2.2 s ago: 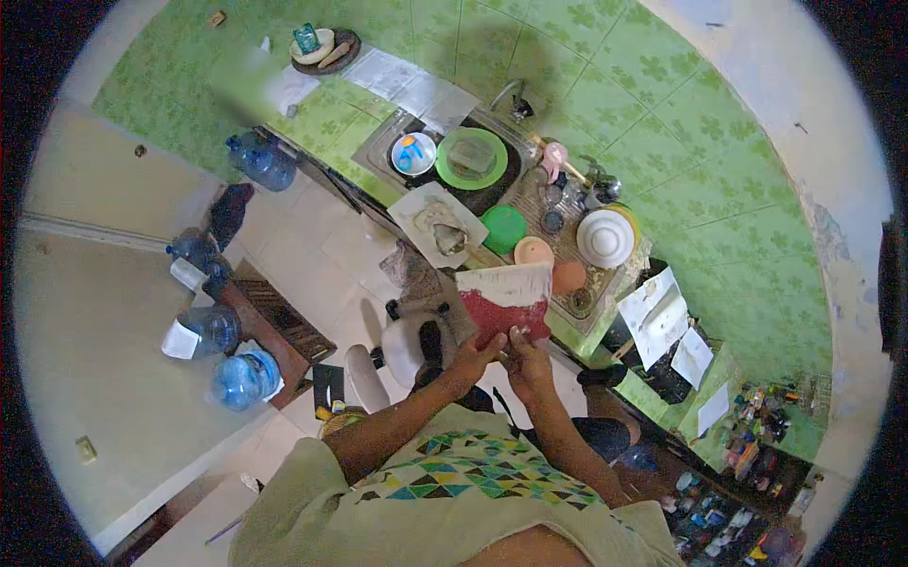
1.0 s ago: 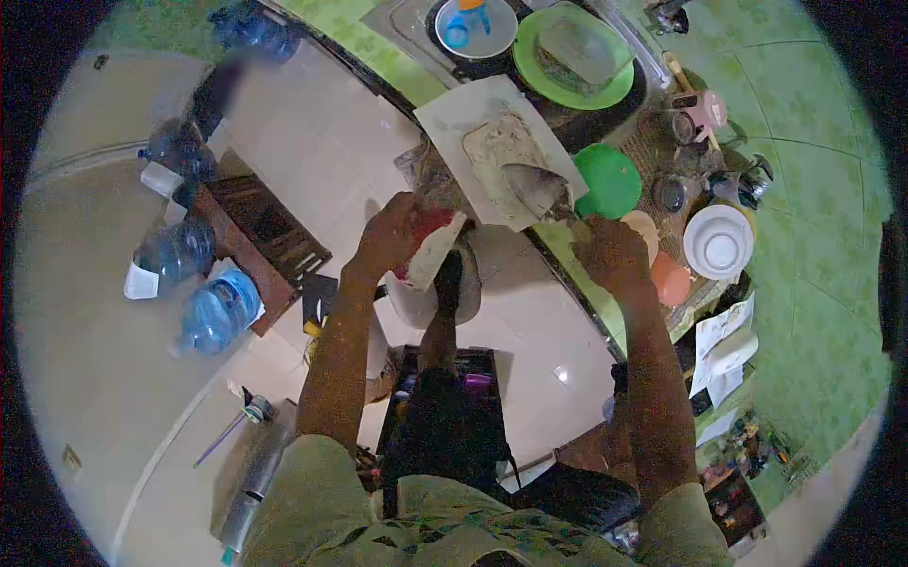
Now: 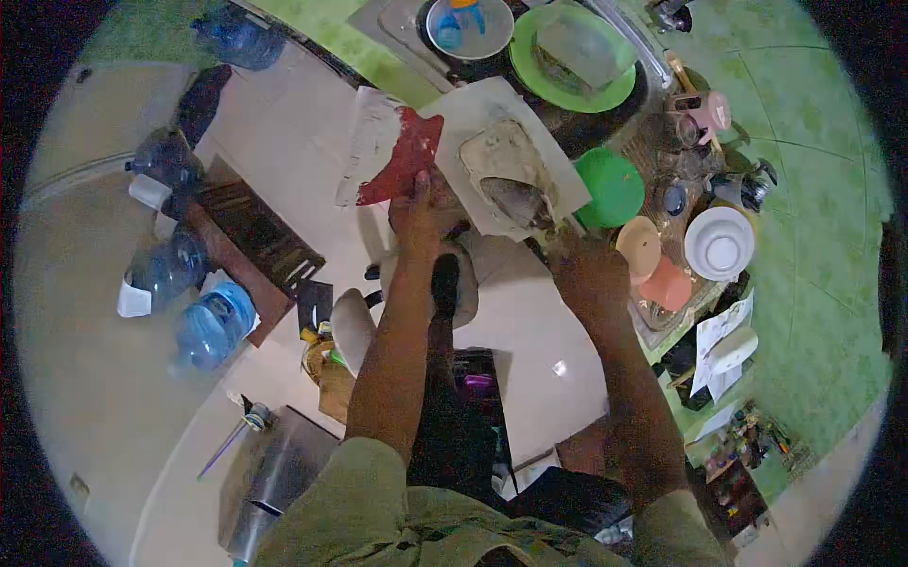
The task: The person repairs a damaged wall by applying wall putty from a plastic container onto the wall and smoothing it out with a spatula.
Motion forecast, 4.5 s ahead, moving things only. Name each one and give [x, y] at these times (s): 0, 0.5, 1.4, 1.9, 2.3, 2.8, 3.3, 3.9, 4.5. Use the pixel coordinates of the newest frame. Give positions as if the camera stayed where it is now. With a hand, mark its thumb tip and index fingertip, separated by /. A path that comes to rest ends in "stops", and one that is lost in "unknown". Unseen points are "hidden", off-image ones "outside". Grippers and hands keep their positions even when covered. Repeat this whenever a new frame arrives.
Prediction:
red plastic putty scraper: [393, 150] [448, 125] [460, 131] [462, 121] [458, 119] [455, 119] [454, 119] stops
metal trowel with wooden handle: [536, 217] [539, 193] [541, 188] [557, 161] [545, 204] [546, 195] [536, 178] [544, 183] [537, 151]
left hand: [425, 173]/[428, 166] [443, 143]/[447, 136] [459, 146]/[454, 140] [464, 150]/[450, 148] [460, 147]/[455, 147] [466, 144]/[463, 140] [459, 141]/[456, 140] [449, 141]/[442, 139] [458, 138]/[453, 133]
right hand: [551, 254]/[565, 237] [559, 223]/[572, 221] [563, 211]/[581, 207] [586, 212]/[580, 186] [542, 263]/[557, 222] [564, 247]/[557, 210] [535, 228]/[547, 191] [563, 237]/[549, 202] [569, 201]/[549, 166]

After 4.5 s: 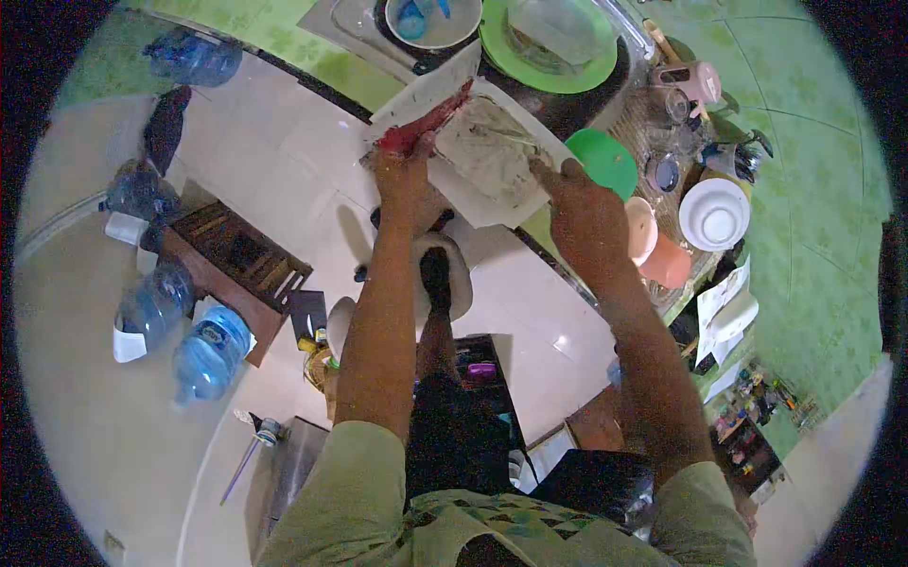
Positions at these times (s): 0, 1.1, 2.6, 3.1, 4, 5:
metal trowel with wooden handle: [526, 149] [569, 194] [539, 158] [521, 183] [528, 210] [508, 180]
right hand: [565, 199]/[540, 162] [620, 235]/[593, 213] [599, 189]/[575, 167] [548, 219]/[542, 202] [561, 238]/[552, 248] [532, 223]/[528, 198]

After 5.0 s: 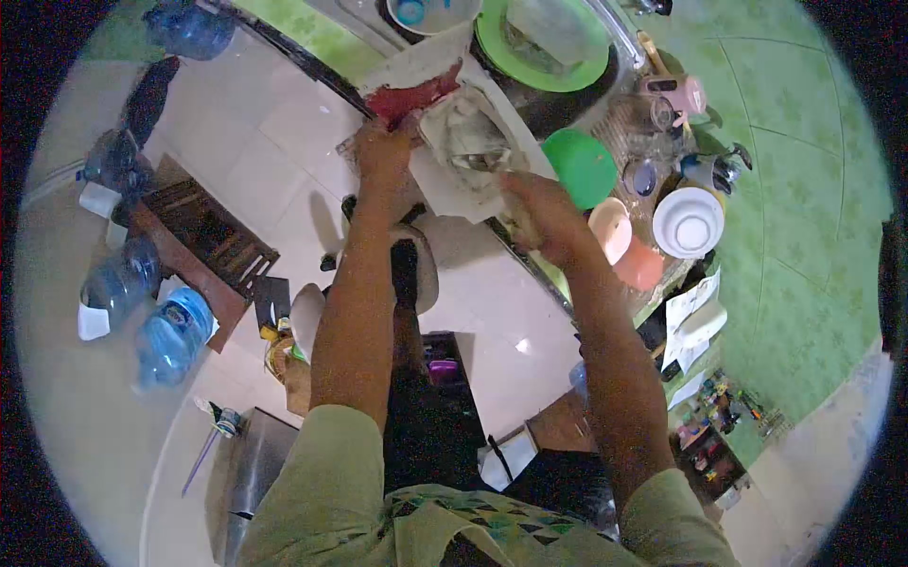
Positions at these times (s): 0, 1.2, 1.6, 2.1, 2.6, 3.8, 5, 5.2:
metal trowel with wooden handle: [491, 164] [506, 167] [485, 164] [513, 165] [486, 167] [502, 142] [512, 167] [490, 174]
right hand: [511, 208]/[509, 184] [536, 195]/[538, 191] [509, 205]/[508, 189] [526, 192]/[524, 194] [508, 206]/[506, 196] [527, 180]/[517, 155] [547, 221]/[546, 193] [515, 191]/[521, 201]

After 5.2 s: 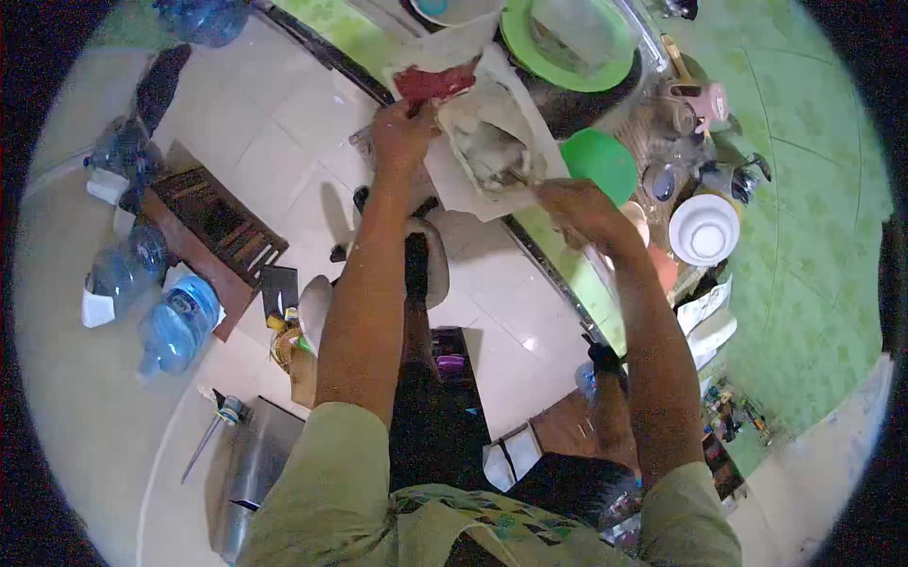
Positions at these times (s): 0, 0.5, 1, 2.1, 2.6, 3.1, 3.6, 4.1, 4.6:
metal trowel with wooden handle: [512, 173] [514, 173] [526, 166] [563, 176] [550, 146] [525, 205] [529, 195] [521, 170] [515, 161]
right hand: [538, 192]/[542, 202] [543, 196]/[547, 195] [552, 182]/[565, 175] [612, 200]/[611, 184] [596, 172]/[595, 159] [548, 228]/[545, 239] [547, 215]/[546, 239] [537, 215]/[546, 216] [532, 183]/[545, 199]

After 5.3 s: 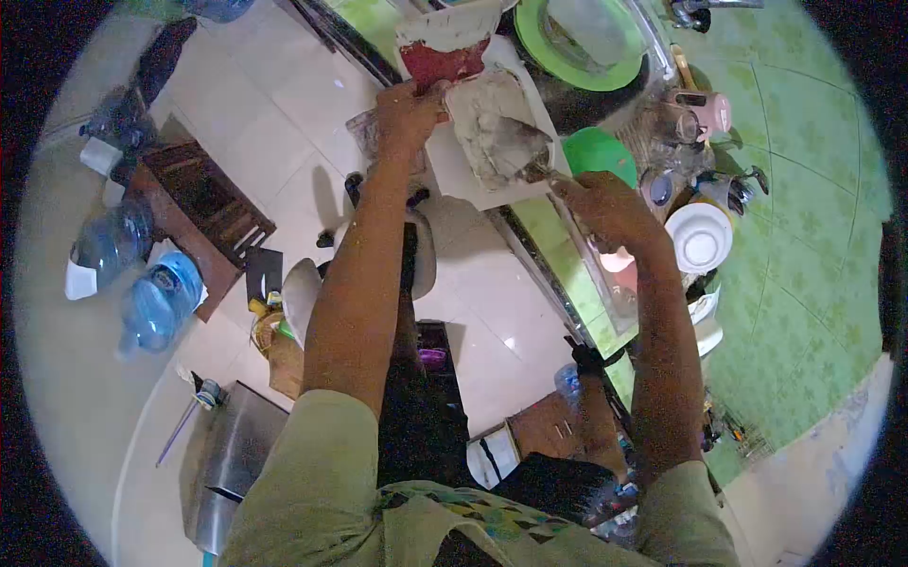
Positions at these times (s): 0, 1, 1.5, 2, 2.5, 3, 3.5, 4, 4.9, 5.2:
metal trowel with wooden handle: [536, 166] [509, 154] [507, 163] [551, 177] [524, 126] [544, 158] [511, 167] [519, 174] [505, 182] [512, 153]
right hand: [549, 190]/[564, 195] [520, 181]/[508, 188] [527, 184]/[509, 202] [572, 212]/[582, 202] [561, 130]/[578, 105] [582, 201]/[572, 173] [533, 190]/[530, 208] [535, 223]/[537, 205] [532, 207]/[524, 224] [530, 176]/[516, 193]

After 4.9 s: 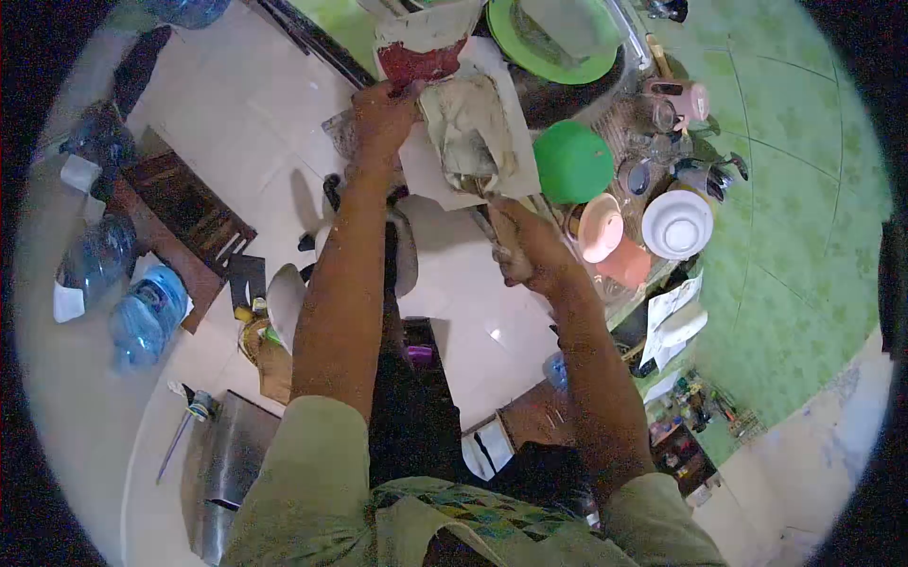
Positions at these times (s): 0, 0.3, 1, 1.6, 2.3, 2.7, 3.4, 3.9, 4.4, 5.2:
metal trowel with wooden handle: [480, 181] [486, 153] [500, 188] [501, 135] [537, 165] [499, 178] [508, 156] [499, 164] [485, 158] [508, 162]
right hand: [508, 205]/[500, 222] [505, 175]/[492, 192] [518, 226]/[520, 216] [542, 132]/[551, 99] [565, 219]/[570, 189] [515, 199]/[520, 213] [530, 203]/[527, 201] [515, 205]/[508, 198] [504, 189]/[518, 209] [521, 183]/[527, 206]

